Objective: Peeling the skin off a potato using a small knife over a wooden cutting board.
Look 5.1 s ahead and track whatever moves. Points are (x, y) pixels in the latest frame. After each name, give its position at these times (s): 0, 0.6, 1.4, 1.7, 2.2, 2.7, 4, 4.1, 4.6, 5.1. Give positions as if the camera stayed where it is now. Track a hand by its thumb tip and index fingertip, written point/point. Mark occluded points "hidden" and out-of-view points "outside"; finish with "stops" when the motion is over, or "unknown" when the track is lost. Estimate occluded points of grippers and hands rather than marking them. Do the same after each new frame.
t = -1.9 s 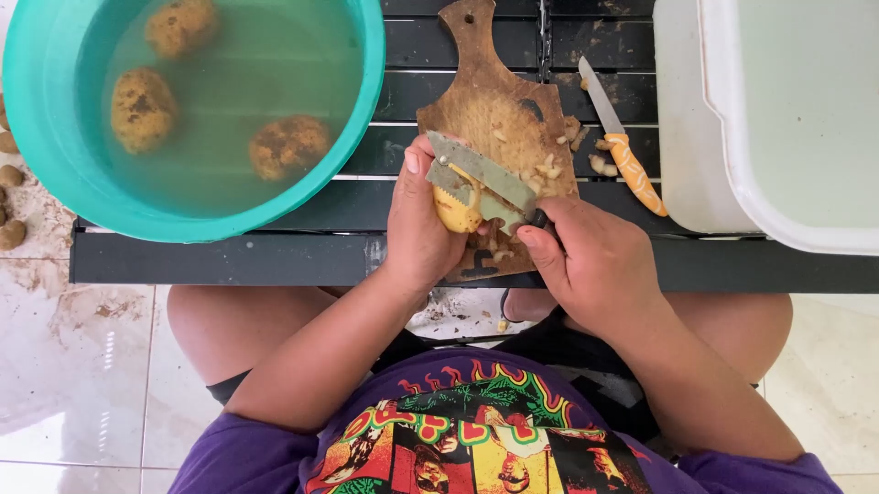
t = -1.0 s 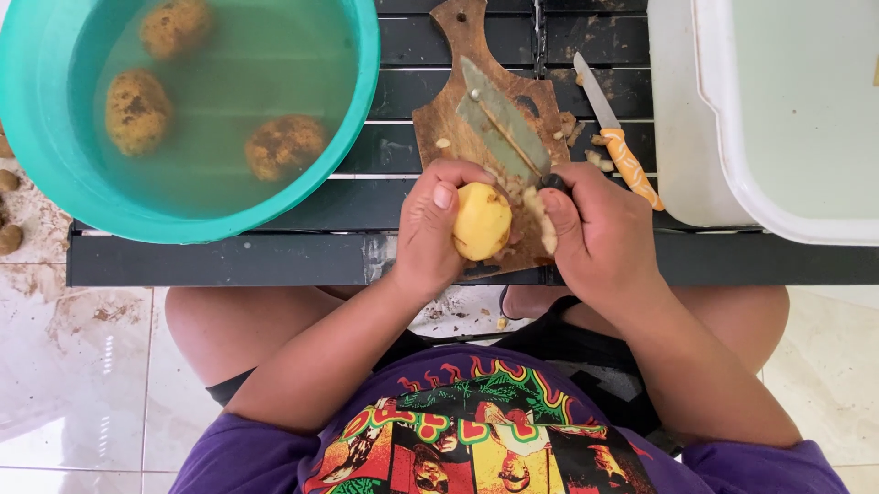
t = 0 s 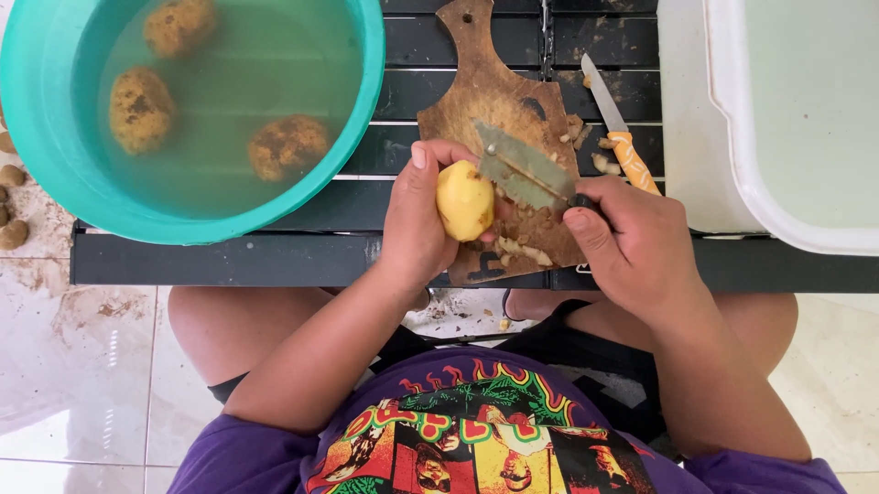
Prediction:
partly peeled yellow potato: (466, 200) (467, 219) (472, 227) (472, 212) (469, 210) (473, 215) (485, 228) (483, 230) (487, 233) (492, 236)
wide slotted peeling knife with black handle: (541, 180) (517, 214) (521, 223) (545, 188) (526, 241) (519, 247) (519, 192) (521, 196) (511, 208) (511, 212)
left hand: (419, 147)/(477, 163) (442, 148)/(490, 179) (455, 157)/(493, 200) (445, 149)/(486, 187) (447, 146)/(486, 191) (455, 154)/(494, 199) (477, 153)/(501, 204) (478, 154)/(497, 201) (487, 162)/(490, 214) (488, 162)/(499, 214)
right hand: (573, 199)/(574, 208) (552, 233)/(560, 226) (558, 248)/(571, 239) (573, 240)/(582, 208) (568, 264)/(569, 234) (561, 270)/(558, 238) (549, 206)/(548, 211) (549, 209)/(547, 212) (547, 218)/(540, 216) (547, 223)/(556, 214)

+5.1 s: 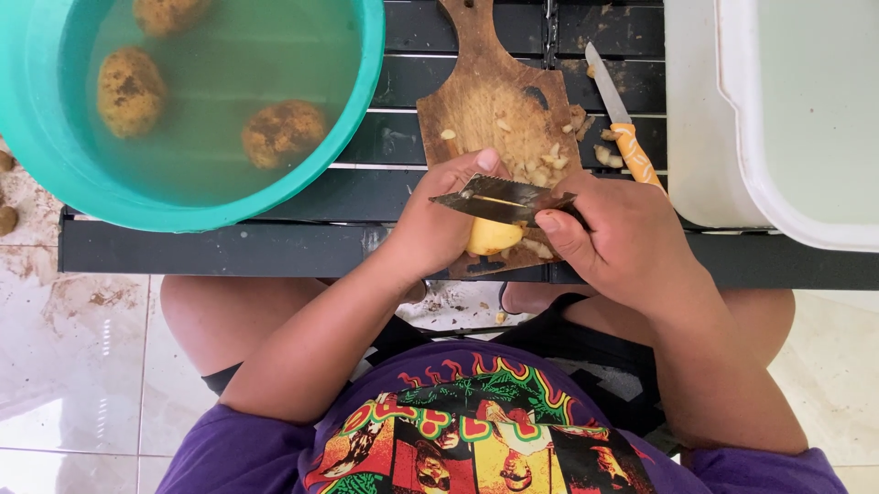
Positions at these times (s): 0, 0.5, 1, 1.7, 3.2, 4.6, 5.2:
partly peeled yellow potato: (494, 228) (491, 218) (474, 194) (491, 149) (434, 139) (478, 182) (464, 179)
wide slotted peeling knife with black handle: (514, 203) (569, 185) (609, 126) (588, 101) (476, 200) (569, 103) (529, 148)
left hand: (493, 150)/(501, 205) (484, 150)/(511, 198) (470, 155)/(498, 162) (493, 182)/(479, 104) (387, 128)/(432, 87) (443, 157)/(491, 116) (436, 157)/(466, 118)
right hand: (551, 215)/(559, 207) (575, 202)/(578, 220) (603, 178)/(584, 182) (610, 164)/(601, 155) (519, 227)/(518, 210) (593, 154)/(601, 153) (558, 192)/(571, 174)

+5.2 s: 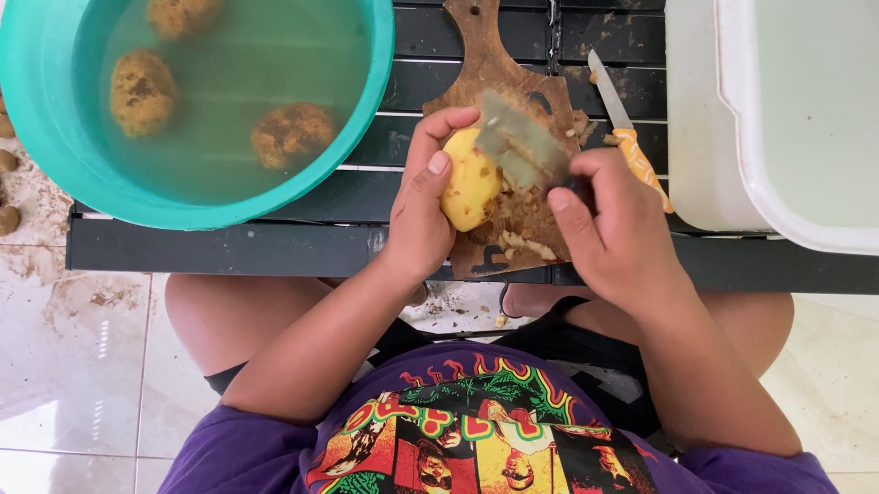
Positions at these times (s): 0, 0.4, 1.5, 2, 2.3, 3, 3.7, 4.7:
partly peeled yellow potato: (470, 178) (466, 174) (471, 191) (482, 216) (495, 216) (480, 199) (465, 178) (479, 193)
wide slotted peeling knife with black handle: (533, 150) (496, 185) (501, 186) (499, 178) (521, 151) (601, 119) (499, 199) (535, 139)
left hand: (443, 157)/(472, 120) (429, 150)/(467, 126) (438, 170)/(477, 141) (459, 183)/(482, 141) (467, 192)/(501, 165) (443, 174)/(480, 147) (426, 155)/(469, 131) (446, 184)/(462, 140)
right hand: (561, 192)/(573, 175) (525, 221)/(544, 197) (531, 226)/(548, 208) (531, 221)/(548, 200) (552, 207)/(567, 181) (557, 177)/(608, 171) (536, 236)/(550, 215) (565, 193)/(565, 178)

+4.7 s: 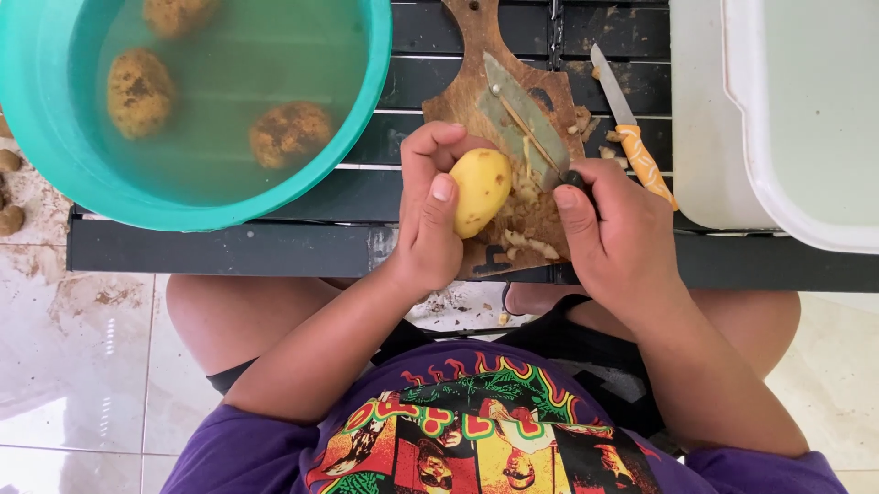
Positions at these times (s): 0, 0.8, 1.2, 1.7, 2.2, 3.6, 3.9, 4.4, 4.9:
partly peeled yellow potato: (478, 192) (491, 211) (479, 205) (479, 204) (345, 45) (304, 62) (286, 37) (265, 3) outside
wide slotted peeling knife with black handle: (536, 136) (518, 144) (560, 136) (597, 148) (637, 132) (621, 147) stops
left hand: (444, 183)/(460, 137) (445, 193)/(481, 169) (431, 195)/(469, 165) (431, 192)/(469, 161) (355, 101)/outside (306, 87)/(311, 10) (287, 88)/(300, 19) (264, 28)/outside (274, 41)/outside
right hand: (567, 191)/(566, 176) (551, 199)/(554, 185) (599, 160)/(590, 182) (543, 184)/(592, 188) (589, 182)/(606, 170) (577, 197)/(597, 186) stops

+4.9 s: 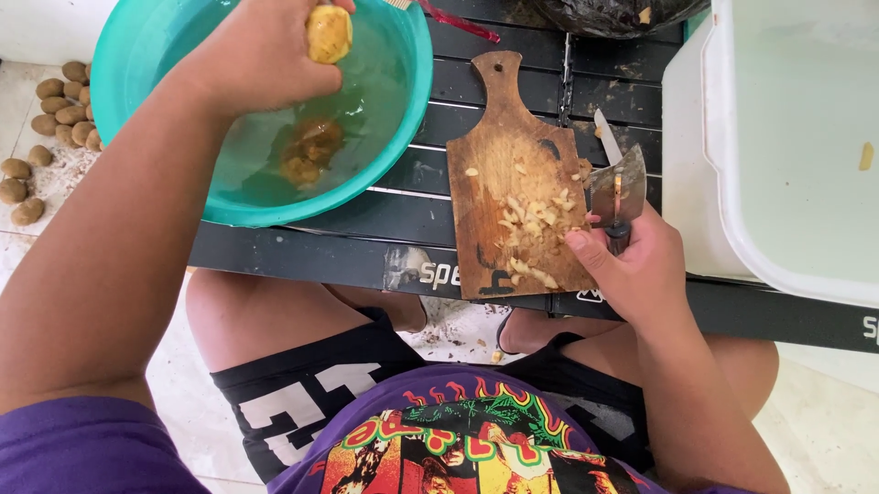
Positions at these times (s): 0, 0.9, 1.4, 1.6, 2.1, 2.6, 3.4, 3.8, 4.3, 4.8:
partly peeled yellow potato: (327, 34) (305, 31) (326, 24) (323, 21) (475, 88) (506, 165) (510, 180) (514, 193) (512, 178) (514, 177)
wide slotted peeling knife with black handle: (618, 195) (613, 187) (612, 184) (611, 183) (605, 144) (555, 184) (537, 190) (539, 181) (548, 186) (542, 193)
left hand: (334, 78)/(343, 13) (344, 22)/(312, 1) (346, 54)/(313, 27) (352, 41)/(308, 30) (497, 90)/(487, 53) (475, 138)/(504, 115) (477, 157)/(509, 138) (485, 168)/(518, 145) (487, 161)/(517, 132) (479, 176)/(520, 134)
right hand: (575, 233)/(592, 222) (573, 228)/(594, 220) (573, 228)/(584, 216) (576, 226)/(587, 216) (608, 205)/(603, 196) (580, 224)/(586, 213) (557, 227)/(574, 217) (558, 222)/(575, 209) (574, 221)/(587, 224) (562, 226)/(577, 221)

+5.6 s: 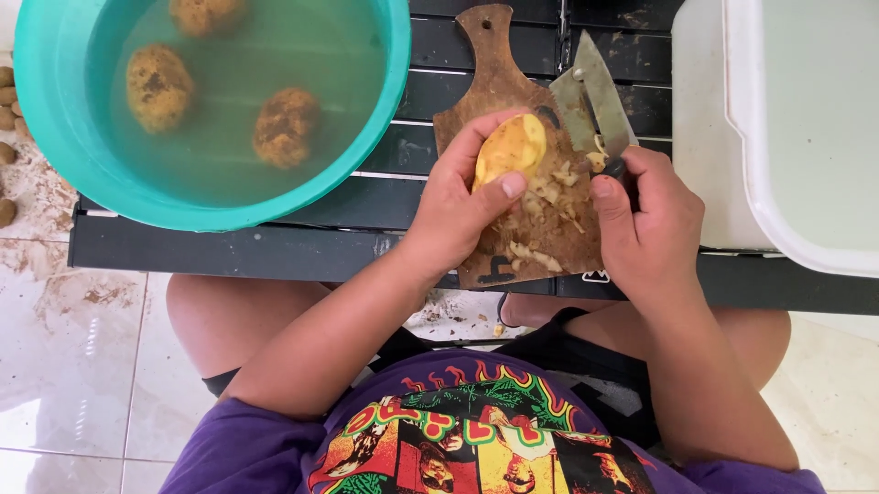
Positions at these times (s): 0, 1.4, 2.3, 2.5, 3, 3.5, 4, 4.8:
partly peeled yellow potato: (508, 156) (509, 178) (494, 164) (486, 165) (493, 178) (499, 187) (509, 202) (489, 180)
wide slotted peeling knife with black handle: (597, 118) (595, 149) (611, 129) (537, 178) (529, 180) (536, 183) (556, 172) (545, 183)
left hand: (515, 171)/(523, 119) (483, 178)/(499, 111) (458, 139)/(493, 117) (442, 128)/(486, 110) (461, 133)/(505, 122) (478, 138)/(525, 132) (491, 150)/(515, 143) (466, 137)/(491, 131)
right hand: (605, 181)/(610, 166) (631, 181)/(614, 208) (581, 184)/(604, 187) (569, 208)/(578, 212) (556, 221)/(571, 210) (563, 225)/(576, 210) (584, 214)/(593, 206) (569, 216)/(580, 214)

